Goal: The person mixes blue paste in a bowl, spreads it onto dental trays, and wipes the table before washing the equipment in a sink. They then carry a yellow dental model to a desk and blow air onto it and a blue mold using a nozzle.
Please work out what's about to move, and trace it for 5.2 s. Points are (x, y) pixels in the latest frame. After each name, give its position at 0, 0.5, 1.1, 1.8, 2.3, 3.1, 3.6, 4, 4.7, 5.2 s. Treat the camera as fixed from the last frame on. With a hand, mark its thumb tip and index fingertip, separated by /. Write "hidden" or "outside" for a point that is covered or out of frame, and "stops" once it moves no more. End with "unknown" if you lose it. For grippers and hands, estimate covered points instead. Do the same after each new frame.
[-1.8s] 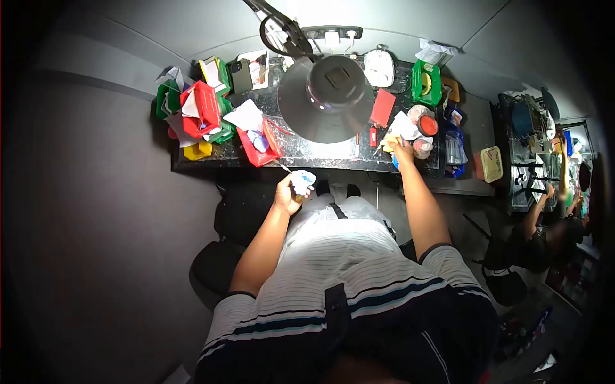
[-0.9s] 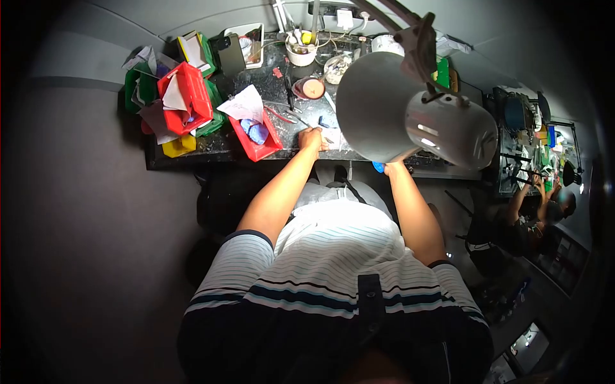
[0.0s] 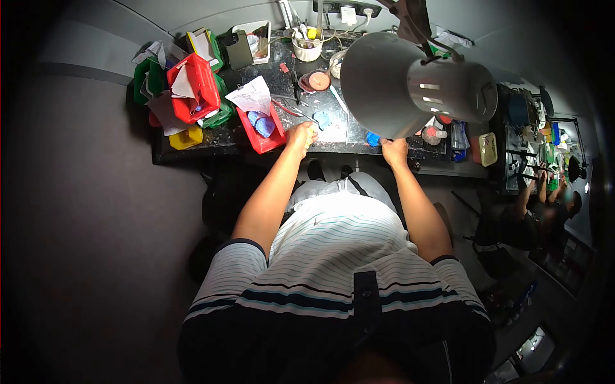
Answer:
small pale yellow dental model: (312, 134) (313, 126) (319, 146) hidden hidden hidden hidden hidden (307, 131) (311, 122)
left hand: (308, 123)/(312, 125) (312, 127)/(309, 121) (308, 218)/(306, 210) (316, 380)/(317, 383) outside outside (333, 312)/(329, 303) (330, 237)/(326, 231) (305, 135)/(302, 127) (309, 126)/(306, 120)
right hand: (384, 137)/(390, 129) (417, 176)/(423, 168) (348, 187)/(352, 192) (340, 219)/(341, 223) (316, 278)/(315, 273) (371, 298)/(369, 296) (379, 282)/(380, 277) (394, 250)/(394, 246) (393, 275)/(393, 276) (402, 248)/(403, 248)

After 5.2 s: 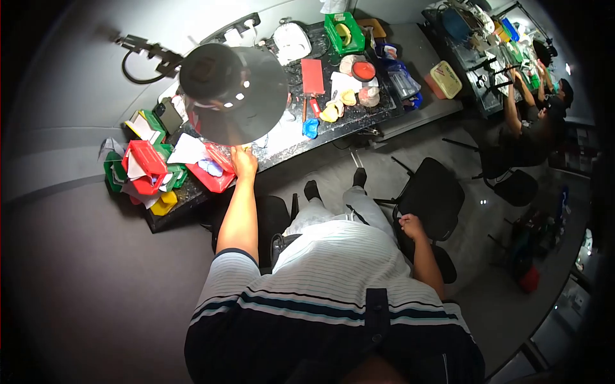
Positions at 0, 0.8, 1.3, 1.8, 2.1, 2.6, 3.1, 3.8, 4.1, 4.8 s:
small pale yellow dental model: (246, 147) (283, 182) (274, 242) (288, 226) (294, 225) (303, 220) (305, 219) (279, 218) (272, 220) (268, 222)
metal air blow gun: hidden (368, 136) (403, 143) (359, 190) (354, 185) (338, 192) (327, 191) (315, 198) (311, 204) (306, 214)
left hand: (250, 150)/(244, 146) (278, 187)/(275, 180) (269, 236)/(268, 229) (286, 219)/(285, 214) (291, 219)/(293, 213) (301, 222)/(302, 215) (299, 222)/(302, 210) (275, 221)/(277, 211) (268, 220)/(268, 211) (265, 221)/(263, 213)
right hand: (399, 220)/(401, 219) (363, 139)/(370, 132) (402, 144)/(397, 147) (358, 201)/(364, 192) (351, 197)/(355, 188) (336, 204)/(341, 194) (329, 205)/(334, 195) (311, 208)/(316, 202) (303, 217)/(313, 209) (294, 225)/(306, 219)

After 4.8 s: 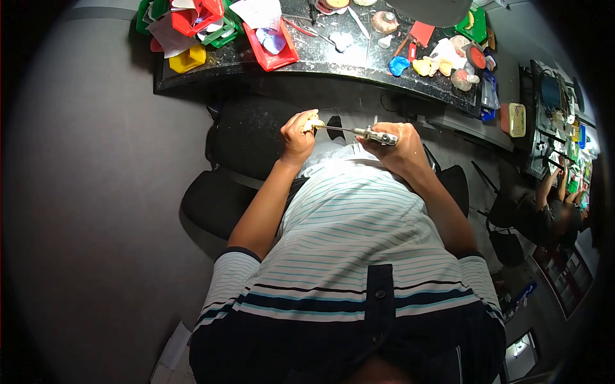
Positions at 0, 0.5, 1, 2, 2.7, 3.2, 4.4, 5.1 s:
metal air blow gun: (380, 137) (384, 136) (386, 134) (383, 133) (385, 130) (392, 126) (381, 136) (385, 135)
right hand: (361, 141)/(374, 142) (363, 141)/(376, 141) (367, 140)/(379, 141) (365, 139)/(377, 139) (368, 137)/(375, 134) (376, 133)/(382, 133) (368, 143)/(376, 143) (368, 137)/(383, 139)

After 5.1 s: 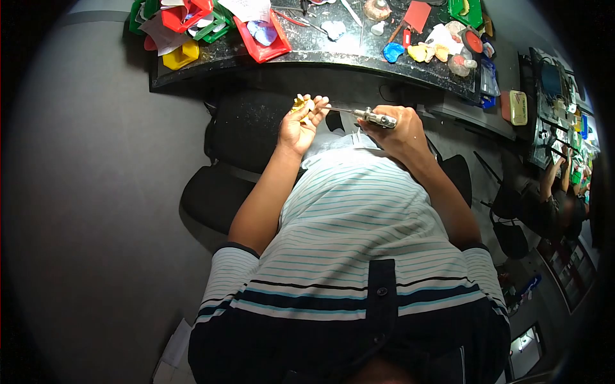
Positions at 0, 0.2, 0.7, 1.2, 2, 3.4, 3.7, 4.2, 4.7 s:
small pale yellow dental model: (303, 108) (303, 107) (304, 108) (315, 109) (300, 105) (311, 36) stops
yellow dental model: (417, 53) (417, 53) (417, 53) (417, 53) (417, 53) (429, 52) (427, 54) (390, 97) (379, 109)
metal air blow gun: (379, 119) (379, 120) (379, 122) (384, 120) (382, 119) (488, 154) (495, 156) (459, 138) (431, 131)
left hand: (307, 104)/(307, 97) (308, 104)/(308, 97) (309, 104)/(311, 98) (313, 111)/(318, 103) (307, 102)/(309, 97) (422, 59)/(418, 47) (418, 57)/(417, 47) (378, 81)/(393, 90) (367, 92)/(385, 101)
right hand: (360, 121)/(376, 124) (361, 123)/(376, 125) (361, 124)/(376, 127) (365, 124)/(380, 127) (369, 128)/(381, 127) (476, 146)/(476, 150) (484, 147)/(483, 149) (452, 137)/(454, 138) (428, 135)/(429, 134)

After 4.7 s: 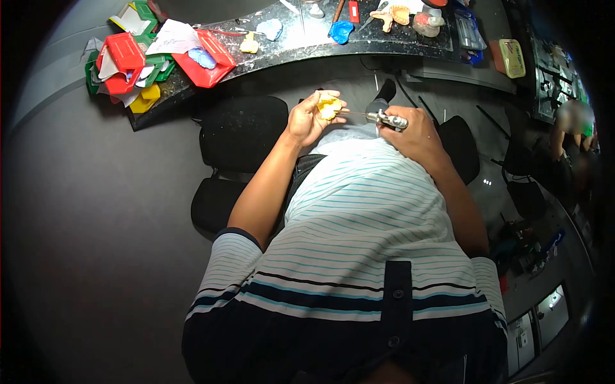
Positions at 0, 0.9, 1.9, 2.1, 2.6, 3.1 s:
yellow dental model: (330, 107) (323, 121) (320, 105) (318, 111) (301, 107) (308, 113)
metal air blow gun: (389, 121) (385, 127) (397, 127) (401, 126) (389, 124) (393, 125)
left hand: (315, 91)/(338, 94) (318, 98)/(336, 108) (307, 85)/(326, 89) (315, 89)/(329, 102) (302, 85)/(310, 102) (317, 87)/(328, 107)

